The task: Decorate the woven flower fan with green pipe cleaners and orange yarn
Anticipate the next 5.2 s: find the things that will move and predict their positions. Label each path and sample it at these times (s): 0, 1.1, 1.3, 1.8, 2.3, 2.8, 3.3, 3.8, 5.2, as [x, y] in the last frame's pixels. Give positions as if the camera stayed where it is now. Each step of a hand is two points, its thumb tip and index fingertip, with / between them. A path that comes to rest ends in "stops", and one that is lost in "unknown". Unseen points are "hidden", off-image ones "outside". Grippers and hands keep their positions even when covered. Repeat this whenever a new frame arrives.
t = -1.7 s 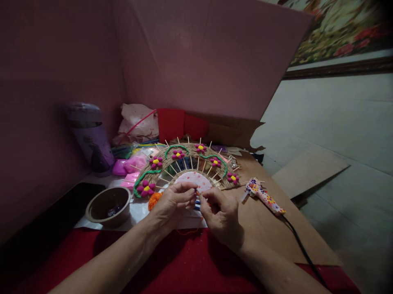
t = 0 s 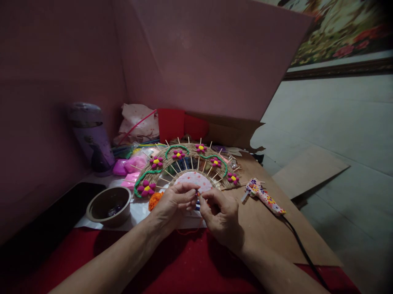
left hand: [199, 191]/[197, 188] [199, 190]/[200, 187] [201, 188]/[198, 195] [197, 182]/[190, 195] [195, 186]/[196, 184] [197, 189]/[198, 189] [197, 191]/[199, 186] [198, 191]/[196, 188] [198, 191]/[196, 190]

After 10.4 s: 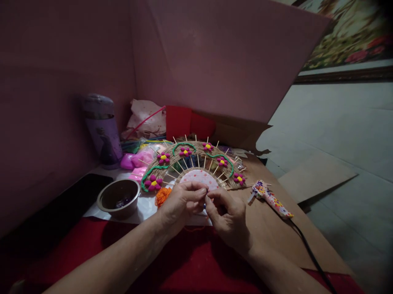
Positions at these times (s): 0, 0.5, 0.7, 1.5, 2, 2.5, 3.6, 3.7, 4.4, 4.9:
orange yarn strand: [206, 223] [206, 222] [206, 222] [207, 221] [208, 219] [208, 221] [213, 213] [213, 213] [212, 219] [210, 223]
left hand: [209, 190]/[207, 191] [208, 189]/[208, 191] [209, 188]/[207, 189] [206, 185]/[204, 187] [208, 185]/[208, 187] [210, 180]/[196, 197] [253, 274]/[260, 272] [219, 186]/[224, 188] [213, 177]/[202, 190] [209, 179]/[199, 190]
right hand: [207, 200]/[206, 202] [206, 200]/[206, 202] [206, 200]/[205, 201] [207, 196]/[207, 198] [210, 195]/[209, 197] [208, 196]/[206, 197] [216, 189]/[215, 192] [216, 188]/[215, 191] [209, 192]/[207, 195] [207, 192]/[206, 193]

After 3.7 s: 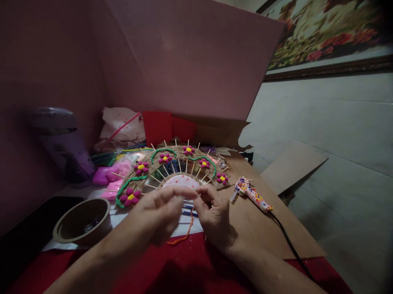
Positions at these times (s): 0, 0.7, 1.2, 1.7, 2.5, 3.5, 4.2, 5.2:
orange yarn strand: [191, 224] [190, 230] stops
left hand: [186, 198]/[195, 198] [189, 185]/[179, 200] [185, 188]/[177, 200] [170, 176]/[162, 193] [184, 193]/[187, 190] [184, 194]/[182, 193] stops
right hand: [193, 196]/[193, 199] [187, 201]/[186, 205] [185, 201]/[184, 202] [189, 199]/[189, 202] [190, 200]/[191, 206] [189, 202]/[192, 211] stops

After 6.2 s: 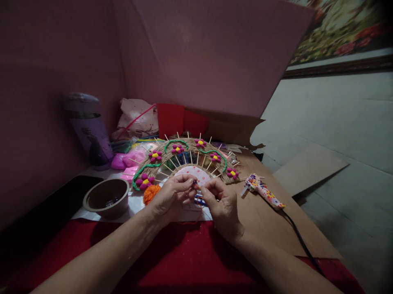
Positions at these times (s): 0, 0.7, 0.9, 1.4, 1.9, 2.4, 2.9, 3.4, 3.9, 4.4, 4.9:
right hand: [201, 187]/[204, 196] [202, 187]/[204, 196] [202, 188]/[203, 196] [201, 187]/[201, 193] [197, 189]/[199, 191] [199, 189]/[199, 193] [199, 189]/[199, 192] [199, 187]/[199, 191] stops

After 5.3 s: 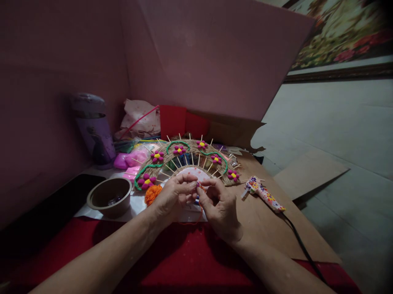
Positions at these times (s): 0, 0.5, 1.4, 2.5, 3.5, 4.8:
left hand: [201, 185]/[196, 180] [200, 185]/[195, 179] [200, 181]/[198, 187] stops

